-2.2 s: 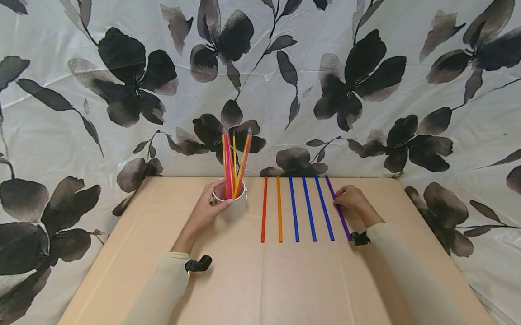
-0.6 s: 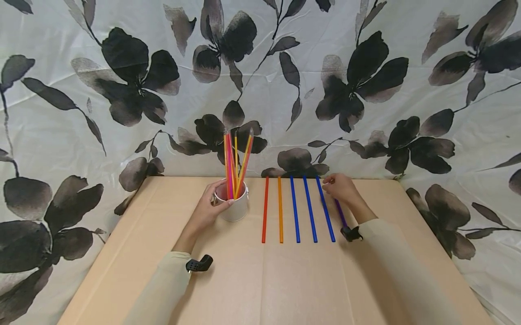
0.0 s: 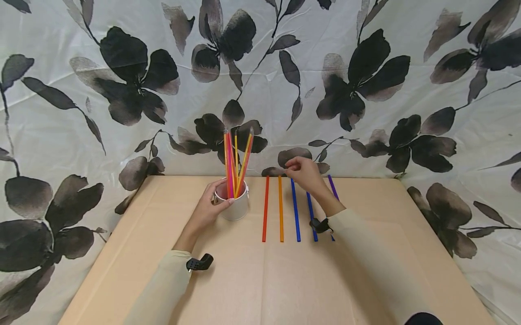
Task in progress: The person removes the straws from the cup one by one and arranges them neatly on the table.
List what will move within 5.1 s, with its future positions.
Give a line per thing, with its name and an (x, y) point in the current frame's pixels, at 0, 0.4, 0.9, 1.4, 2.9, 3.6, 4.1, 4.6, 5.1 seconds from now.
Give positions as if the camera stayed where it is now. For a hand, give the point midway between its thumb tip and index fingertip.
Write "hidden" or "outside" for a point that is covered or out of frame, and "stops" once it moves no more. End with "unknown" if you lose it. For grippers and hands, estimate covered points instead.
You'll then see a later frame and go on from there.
pink straw: (230, 166) (230, 166) (230, 166) (229, 167) (235, 164) (246, 153) (261, 147) (278, 157) (307, 169)
right hand: (285, 169) (256, 168) (234, 171) (229, 174) (231, 170) (240, 153) (257, 145) (276, 152) (305, 164)

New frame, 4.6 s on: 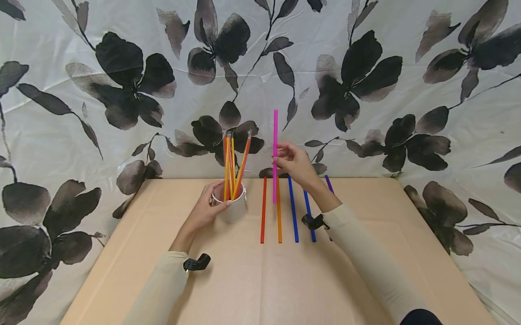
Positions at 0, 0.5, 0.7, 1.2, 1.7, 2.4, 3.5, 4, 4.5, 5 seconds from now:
pink straw: (275, 157) (304, 168) (313, 174) (337, 186) (352, 201) (351, 207) stops
right hand: (273, 152) (301, 163) (311, 167) (335, 178) (350, 193) (349, 200) (333, 182) (300, 170) (270, 168) (247, 168)

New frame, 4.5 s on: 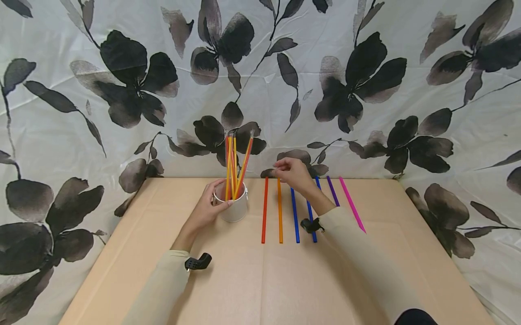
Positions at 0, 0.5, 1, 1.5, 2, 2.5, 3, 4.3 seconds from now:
thin red wrapped straw: (245, 167) (245, 167) (245, 166) (250, 161) (264, 149) (272, 181) (271, 210) (268, 227)
right hand: (273, 170) (249, 169) (242, 169) (249, 157) (263, 141) (271, 169) (271, 194) (268, 210)

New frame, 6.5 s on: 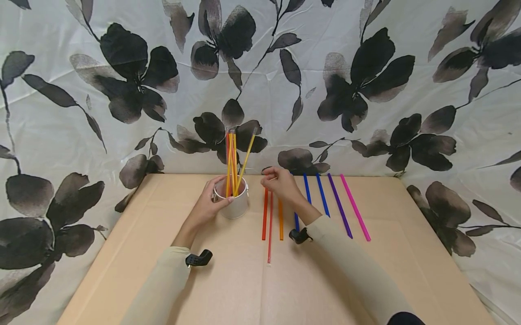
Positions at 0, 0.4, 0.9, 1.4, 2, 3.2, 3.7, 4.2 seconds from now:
yellow wrapped straw: (245, 163) (245, 163) (242, 168) (247, 163) (257, 155) (284, 211) (284, 230) (280, 239)
right hand: (261, 178) (252, 171) (238, 174) (243, 164) (253, 153) (281, 199) (281, 217) (279, 226)

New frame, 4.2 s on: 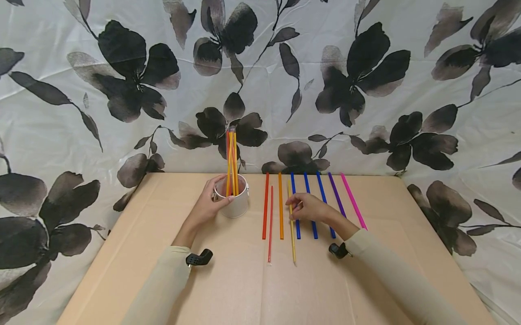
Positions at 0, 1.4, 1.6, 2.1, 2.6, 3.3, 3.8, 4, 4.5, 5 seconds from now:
yellow wrapped straw: (236, 162) (236, 162) (236, 162) (236, 162) (236, 162) (236, 162) (236, 164) (237, 164) (244, 158) (245, 156)
right hand: (287, 212) (288, 213) (286, 209) (279, 199) (263, 190) (240, 178) (233, 173) (233, 172) (238, 162) (241, 157)

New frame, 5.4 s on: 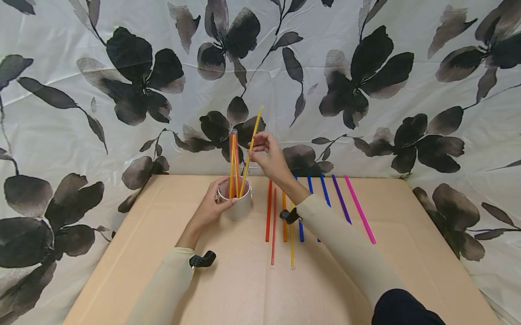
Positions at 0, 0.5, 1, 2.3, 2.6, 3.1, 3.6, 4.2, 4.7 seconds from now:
yellow wrapped straw: (252, 151) (260, 142) (279, 147) (308, 196) (311, 209) (314, 220) (315, 223) (315, 226) (315, 228)
right hand: (250, 144) (260, 131) (280, 135) (304, 184) (307, 193) (309, 205) (310, 208) (310, 212) (310, 214)

